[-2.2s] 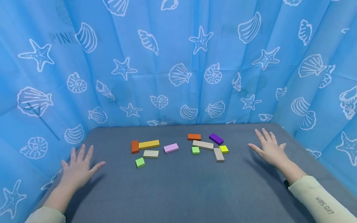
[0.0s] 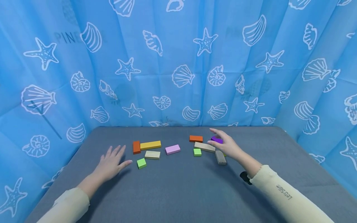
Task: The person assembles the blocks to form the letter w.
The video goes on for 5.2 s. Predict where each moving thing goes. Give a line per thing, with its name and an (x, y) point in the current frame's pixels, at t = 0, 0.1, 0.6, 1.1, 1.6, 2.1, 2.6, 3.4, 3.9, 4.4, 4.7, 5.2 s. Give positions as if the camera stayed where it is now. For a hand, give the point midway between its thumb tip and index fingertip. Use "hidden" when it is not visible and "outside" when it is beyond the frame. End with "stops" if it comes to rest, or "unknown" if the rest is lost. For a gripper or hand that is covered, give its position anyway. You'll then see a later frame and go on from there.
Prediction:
long yellow block: (151, 145) (151, 145) (151, 145) (151, 145) (151, 145) (151, 145) (151, 145) (151, 145) (151, 145) (152, 144) (154, 142) (160, 144)
left hand: (132, 155) (133, 154) (142, 155) (145, 157) (148, 157) (149, 159) stops
right hand: (212, 135) (209, 136) (189, 138) (176, 139) (168, 140) (163, 141) (161, 144) (162, 144) (163, 145) (163, 144) (165, 141) (172, 144)

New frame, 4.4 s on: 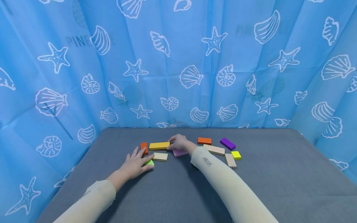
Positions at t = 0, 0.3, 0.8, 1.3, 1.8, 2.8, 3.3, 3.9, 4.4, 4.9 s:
long yellow block: (160, 146) (162, 143) (167, 146) (168, 167) (169, 185) (167, 187) stops
right hand: (171, 145) (173, 143) (179, 146) (179, 161) (177, 174) (176, 173) (181, 159) (188, 146) (186, 143) (175, 138)

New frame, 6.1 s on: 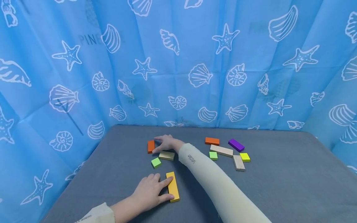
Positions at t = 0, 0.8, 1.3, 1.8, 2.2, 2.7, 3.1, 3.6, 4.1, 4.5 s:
orange-red block: (151, 146) (152, 146) (159, 145) (163, 154) (168, 165) stops
right hand: (156, 145) (157, 146) (163, 144) (169, 153) (173, 162) stops

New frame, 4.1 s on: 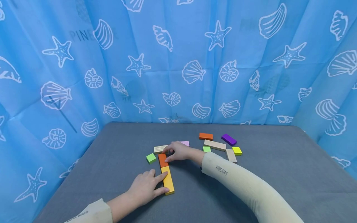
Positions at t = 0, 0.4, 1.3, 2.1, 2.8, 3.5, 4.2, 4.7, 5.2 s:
left hand: (173, 183) (173, 183) (172, 182) (167, 171) stops
right hand: (166, 158) (166, 158) (171, 154) (188, 149) (196, 147) (203, 146) (210, 150) stops

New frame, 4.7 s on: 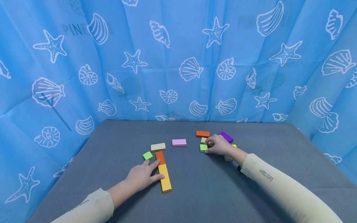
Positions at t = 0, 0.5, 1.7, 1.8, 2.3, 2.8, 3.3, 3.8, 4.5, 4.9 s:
green square block: (204, 148) (203, 149) (192, 169) (191, 172) (187, 181) (185, 187) (180, 194) (176, 195) stops
right hand: (208, 149) (208, 150) (197, 171) (196, 174) (192, 183) (190, 189) (185, 196) (181, 198) stops

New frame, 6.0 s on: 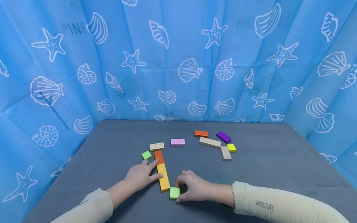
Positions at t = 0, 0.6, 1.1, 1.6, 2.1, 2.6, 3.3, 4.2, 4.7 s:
pink block: (177, 142) (177, 142) (177, 142) (177, 142) (177, 142) (177, 142) (179, 141) (183, 159) (185, 167)
right hand: (179, 195) (180, 192) (184, 173) (186, 151) (187, 142) (185, 142) (188, 141) (190, 156) (190, 163)

